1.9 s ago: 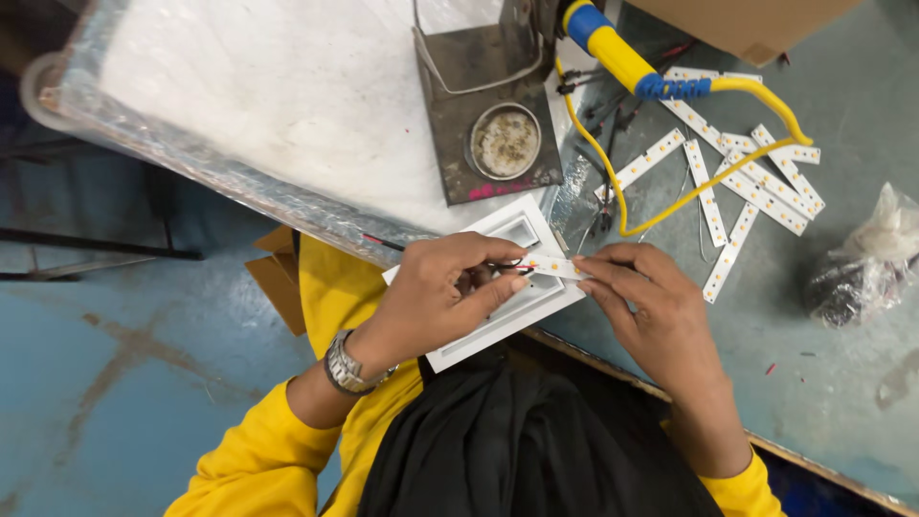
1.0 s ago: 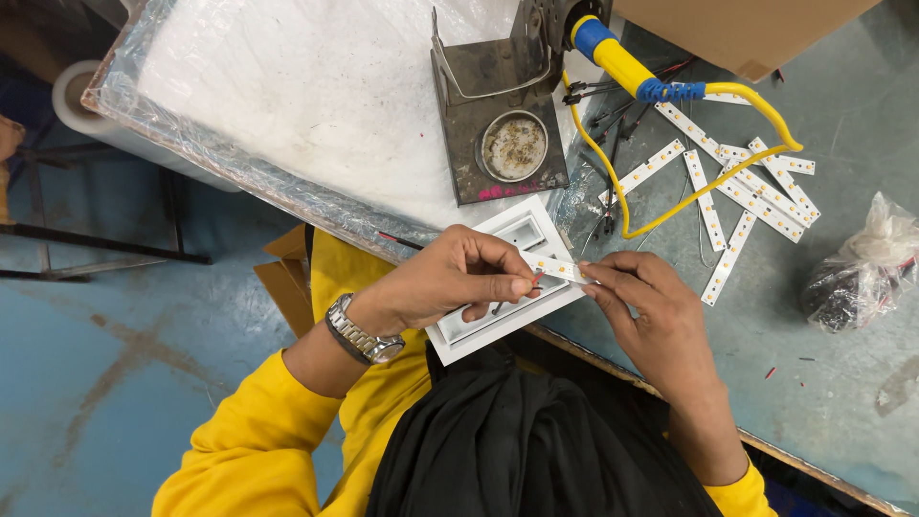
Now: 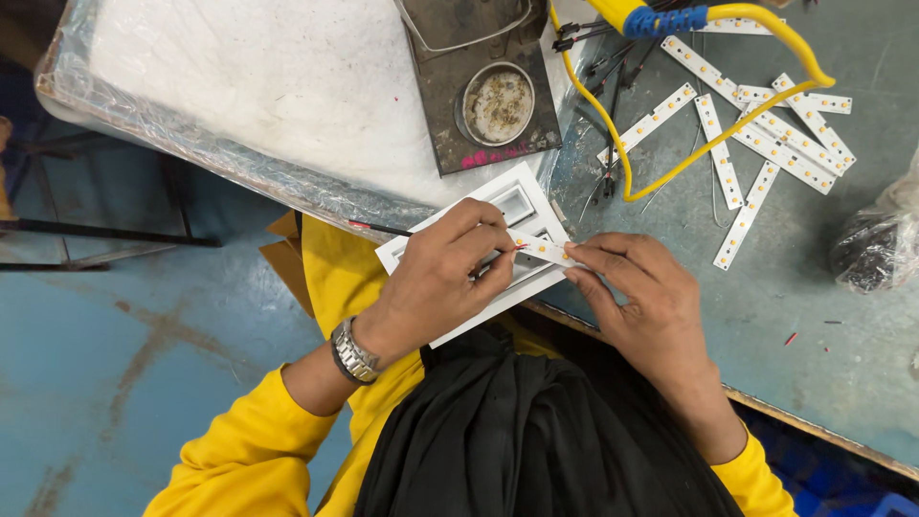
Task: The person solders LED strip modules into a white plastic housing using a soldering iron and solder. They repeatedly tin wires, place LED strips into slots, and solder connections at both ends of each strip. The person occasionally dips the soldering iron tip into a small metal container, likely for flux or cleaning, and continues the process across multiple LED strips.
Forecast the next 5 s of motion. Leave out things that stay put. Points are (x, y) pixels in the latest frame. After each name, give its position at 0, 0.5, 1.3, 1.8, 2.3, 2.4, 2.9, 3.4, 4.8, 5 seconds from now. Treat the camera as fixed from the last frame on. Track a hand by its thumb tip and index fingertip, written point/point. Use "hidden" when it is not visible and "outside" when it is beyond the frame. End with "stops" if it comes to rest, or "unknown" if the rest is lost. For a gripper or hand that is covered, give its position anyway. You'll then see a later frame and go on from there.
white LED strip: (543, 250) (551, 238) (562, 232) (573, 238) (570, 248) (568, 248) (571, 237) stops
yellow and blue soldering iron: (606, 4) (606, 4) (606, 4) (606, 4) (604, 28) (613, 28) (860, 224) (689, 311) (682, 319) (679, 318)
black cable with red lead: (402, 233) (410, 230) (422, 227) (426, 232) stops
right hand: (570, 273)/(575, 248) (584, 255)/(584, 234) (594, 250)/(595, 229) (622, 247)/(635, 220) (588, 35)/(632, 12) (588, 20)/(612, 24) outside/(904, 223) (756, 334)/(795, 328) (740, 347)/(756, 330) (737, 346)/(745, 324)

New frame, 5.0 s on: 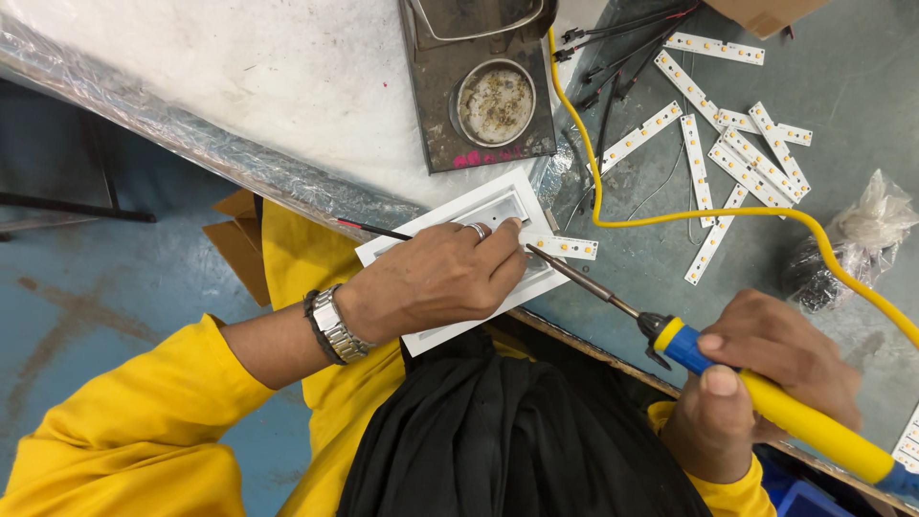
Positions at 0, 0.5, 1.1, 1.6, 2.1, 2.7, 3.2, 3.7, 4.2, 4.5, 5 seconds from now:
yellow and blue soldering iron: (686, 346) (675, 343) (696, 350) (682, 352) (682, 350) (699, 350) (693, 344) (696, 345) (779, 331) (755, 327) (724, 336)
black cable with red lead: (398, 236) (394, 236) (392, 238) (390, 239) (388, 241) (389, 242) (385, 243) (380, 239) (376, 241) stops
right hand: (723, 367)/(725, 343) (705, 356)/(708, 336) (732, 365)/(736, 342) (714, 364)/(712, 349) (716, 358)/(714, 346) (743, 368)/(727, 347) (732, 358)/(724, 334) (718, 358)/(723, 342) (846, 348)/(858, 337) (814, 341)/(862, 338) (770, 348)/(803, 334)

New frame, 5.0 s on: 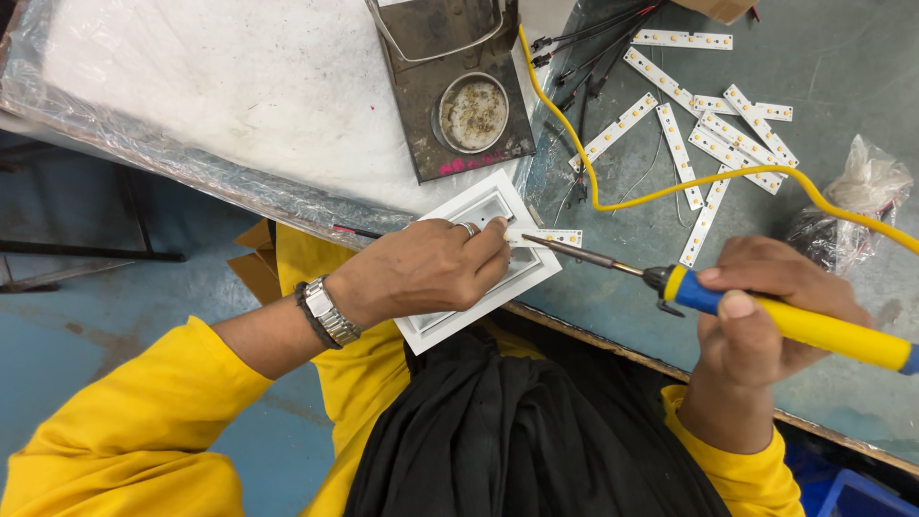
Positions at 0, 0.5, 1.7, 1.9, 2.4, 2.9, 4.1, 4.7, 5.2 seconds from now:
yellow and blue soldering iron: (698, 292) (671, 286) (666, 310) (660, 308) (653, 308) (656, 307) (650, 308) (644, 314) (639, 321)
right hand: (736, 295)/(766, 280) (703, 290)/(698, 272) (693, 320)/(688, 294) (685, 318)/(678, 302) (674, 316)/(670, 297) (679, 314)/(677, 293) (671, 313)/(666, 295) (666, 322)/(662, 301) (653, 331)/(655, 312)

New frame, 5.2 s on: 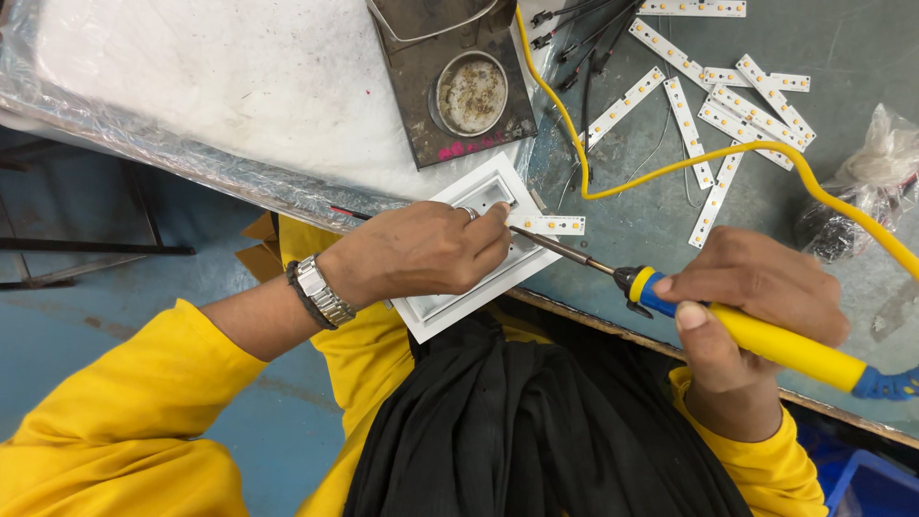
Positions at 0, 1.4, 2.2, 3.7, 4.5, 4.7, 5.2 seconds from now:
white LED strip: (544, 224) (543, 221) (533, 192) (529, 196) (520, 195) stops
yellow and blue soldering iron: (659, 292) (851, 271) (780, 259) (667, 277) (634, 269) (630, 266) (620, 266)
black cable with red lead: (368, 217) (370, 215) (375, 213) (359, 202) (351, 201) stops
left hand: (474, 251)/(485, 233) (480, 248)/(491, 222) (486, 232)/(489, 220) (473, 235)/(473, 230) (467, 234)/(467, 227) stops
right hand: (674, 301)/(676, 282) (916, 307)/(881, 271) (833, 288)/(818, 254) (696, 287)/(688, 271) (654, 273)/(649, 258) (649, 270)/(644, 252) (638, 269)/(632, 256)

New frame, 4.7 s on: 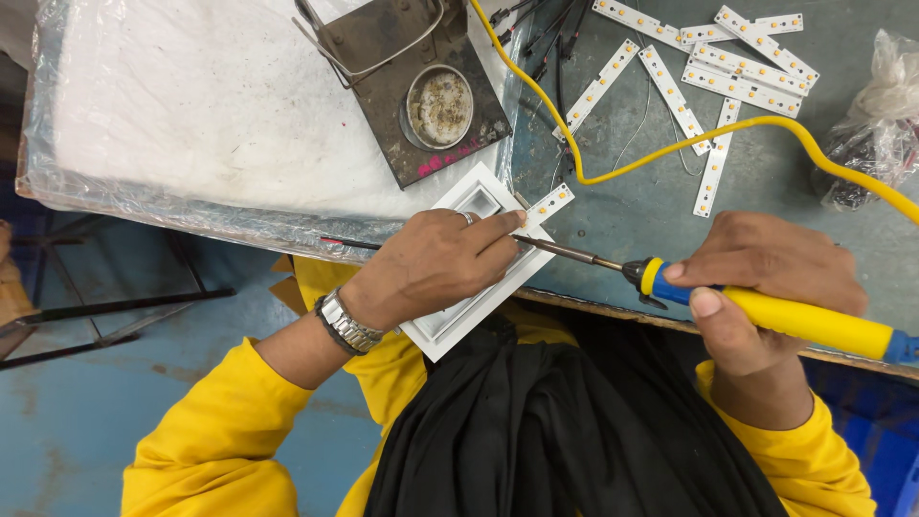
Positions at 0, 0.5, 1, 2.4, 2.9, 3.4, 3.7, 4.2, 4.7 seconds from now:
white LED strip: (540, 211) (537, 209) (538, 209) (538, 208) (532, 160) (538, 190) (557, 222) (569, 261) (557, 253)
yellow and blue soldering iron: (672, 281) (661, 283) (663, 278) (810, 229) (748, 195) (644, 254) (605, 271) (674, 283) (654, 175)
black cable with red lead: (375, 246) (371, 245) (377, 243) (369, 242) (384, 238) (415, 249) (435, 258) (438, 267) (429, 270)
left hand: (497, 259)/(489, 254) (497, 261)/(488, 249) (499, 255)/(491, 246) (500, 246)/(492, 234) (500, 218)/(492, 213) (523, 230)/(516, 227) (540, 243)/(536, 240) (549, 257)/(548, 243) (526, 290)/(534, 254)
right hand: (694, 286)/(686, 264) (681, 286)/(672, 269) (684, 280)/(672, 264) (849, 264)/(827, 223) (731, 229)/(784, 200) (552, 309)/(608, 280) (533, 297)/(572, 289) (581, 283)/(637, 301) (591, 253)/(639, 220)

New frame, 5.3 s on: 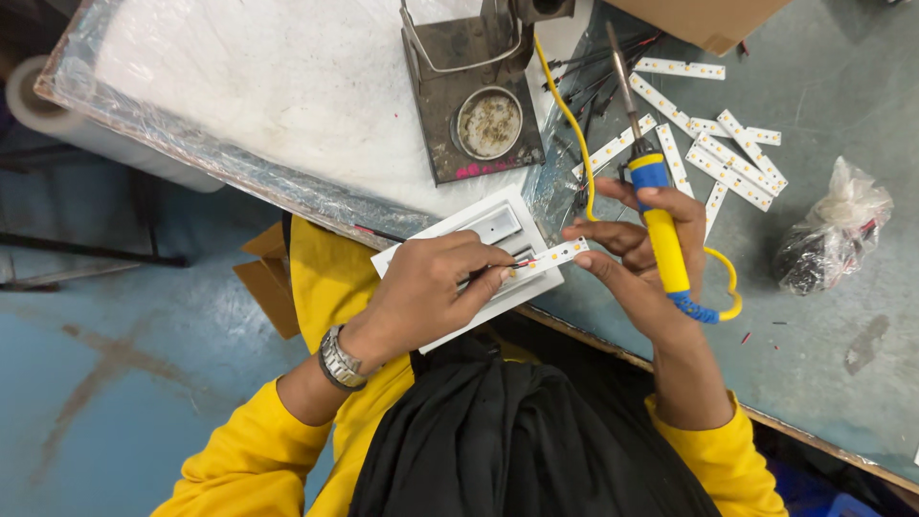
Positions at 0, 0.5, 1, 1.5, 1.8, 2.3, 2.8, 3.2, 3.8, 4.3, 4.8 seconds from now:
white LED strip: (546, 260) (548, 275) (523, 287) (535, 264) (576, 217) (548, 235) (557, 237) (571, 238) (548, 256) (544, 249) (540, 230)
yellow and blue soldering iron: (650, 180) (651, 197) (619, 224) (637, 225) (675, 182) (645, 191) (663, 211) (687, 188) (629, 201) (610, 223) (601, 209)
white plastic housing: (467, 270) (467, 270) (467, 270) (469, 264) (504, 208) (523, 216) (530, 206) stops
black cable with red lead: (399, 241) (404, 247) (389, 272) (400, 256) (448, 187) (460, 207) (469, 196) (455, 187) (482, 207) (476, 210) (473, 206)
left hand: (506, 274)/(509, 265) (512, 278)/(516, 271) (495, 293)/(492, 286) (509, 262)/(509, 255) (562, 212)/(559, 203) (525, 236)/(526, 227) (530, 234)/(536, 224) (530, 232)/(540, 223) (533, 259)/(534, 253) (515, 265)/(519, 247) (510, 248)/(512, 243)
right hand: (581, 259)/(639, 197) (582, 272)/(646, 218) (556, 293)/(608, 243) (563, 275)/(622, 241) (594, 229)/(664, 194) (570, 249)/(633, 208) (585, 253)/(651, 224) (616, 244)/(682, 202) (577, 259)/(621, 219) (562, 253)/(597, 234) (551, 236)/(588, 217)

